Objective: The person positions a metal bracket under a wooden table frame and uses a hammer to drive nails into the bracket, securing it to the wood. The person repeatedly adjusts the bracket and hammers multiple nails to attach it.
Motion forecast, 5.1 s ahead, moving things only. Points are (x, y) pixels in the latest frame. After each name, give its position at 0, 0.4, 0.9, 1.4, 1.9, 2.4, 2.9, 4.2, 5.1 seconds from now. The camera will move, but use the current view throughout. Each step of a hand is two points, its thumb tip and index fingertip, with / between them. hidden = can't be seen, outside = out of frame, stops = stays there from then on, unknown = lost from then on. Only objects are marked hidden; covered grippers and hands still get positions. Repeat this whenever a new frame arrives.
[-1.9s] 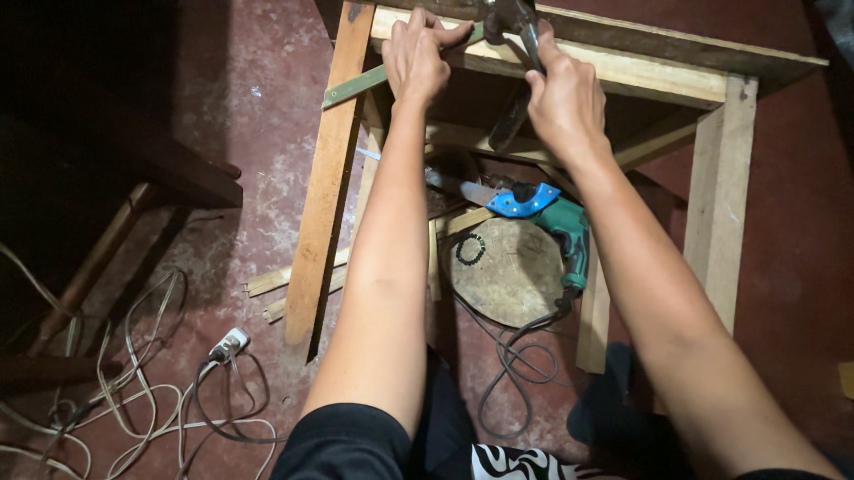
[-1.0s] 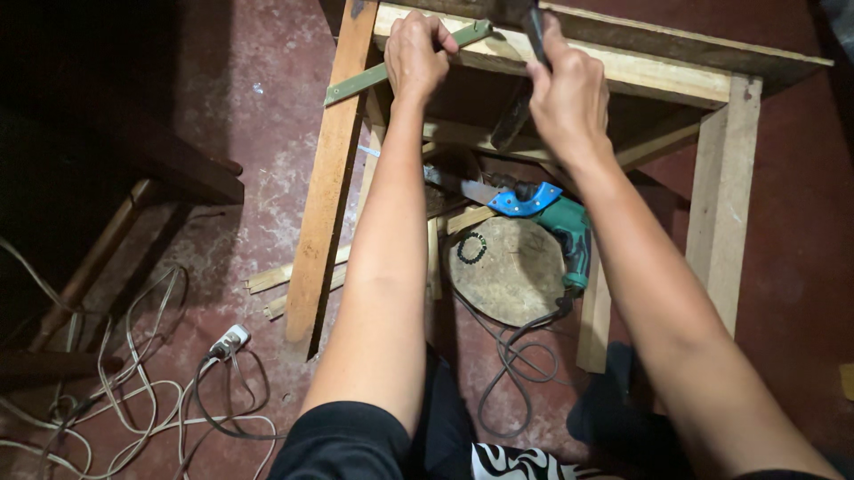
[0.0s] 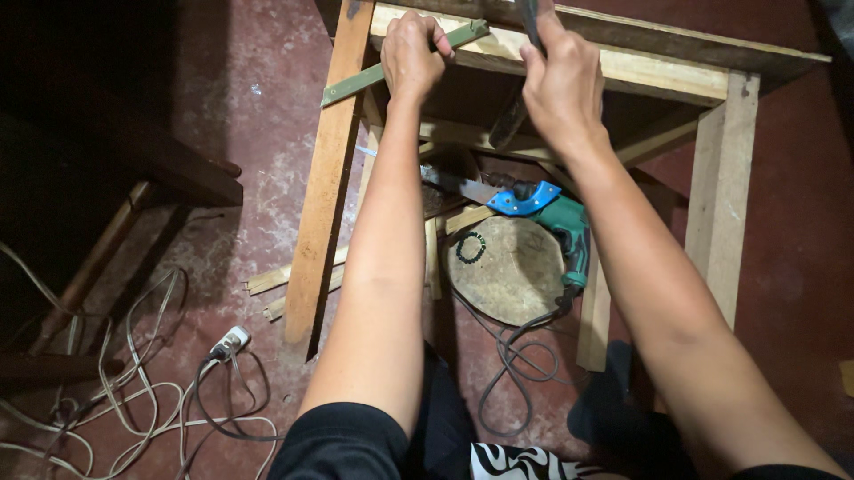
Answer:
claw hammer with black handle: (531, 27) (530, 21) (523, 40) (518, 97) (499, 111) (514, 90) (511, 90) (473, 104) (541, 25)
left hand: (437, 51)/(438, 50) (440, 52)/(438, 53) (445, 52)/(432, 44) (452, 56)/(431, 38) (450, 56)/(429, 40) (449, 56)/(429, 41) (450, 55)/(430, 41) (430, 50)/(422, 26) (447, 58)/(442, 13)
right hand: (526, 46)/outside (523, 41)/(528, 1) (515, 48)/(517, 20) (523, 20)/(497, 22) (516, 31)/(494, 48) (506, 22)/(509, 30) (494, 24)/(498, 35) (488, 47)/(480, 56) outside/(507, 5)

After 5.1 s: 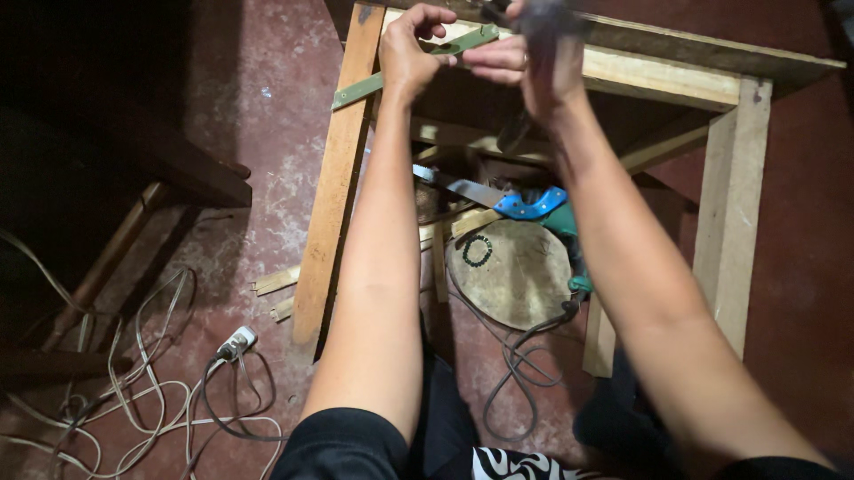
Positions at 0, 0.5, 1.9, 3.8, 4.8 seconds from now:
claw hammer with black handle: (547, 29) (510, 43) (498, 11) (493, 19) (478, 16)
left hand: (453, 62)/(449, 18) (470, 66)/(478, 29) (438, 52)/(439, 22) (440, 52)/(431, 29) (445, 51)/(432, 31)
right hand: outside/(514, 10) outside/(514, 20) outside (454, 0)/(458, 1) (458, 23)/(460, 9)

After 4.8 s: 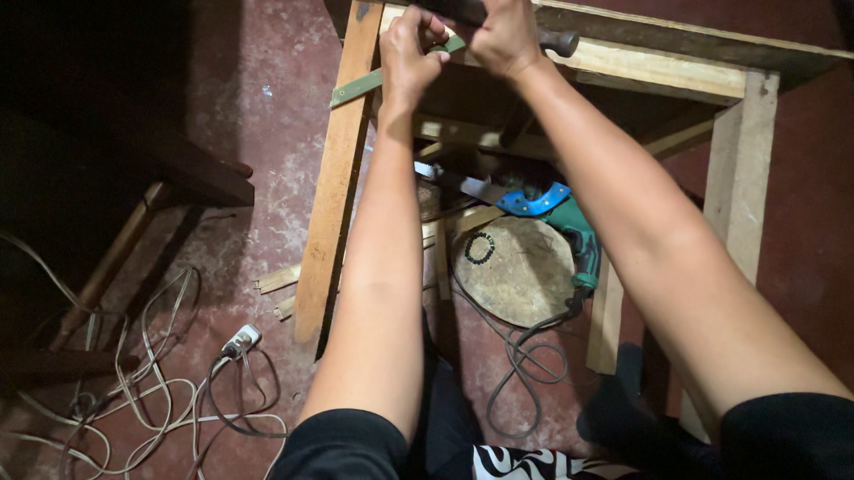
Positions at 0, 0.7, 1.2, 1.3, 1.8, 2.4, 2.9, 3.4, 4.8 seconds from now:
claw hammer with black handle: (480, 16) (586, 45) (580, 7) (596, 6) (567, 70) (558, 60) (559, 56) (559, 48) (555, 57)
left hand: (447, 52)/(435, 32) (448, 52)/(443, 22) outside outside (518, 6)/outside (455, 52)/(438, 41) stops
right hand: (460, 23)/(462, 9) (562, 22)/(563, 60) outside (532, 33)/(521, 32) (545, 93)/(570, 75) (543, 76)/(552, 22) (548, 68)/(552, 11) (546, 61)/(555, 3) (542, 72)/(551, 10)

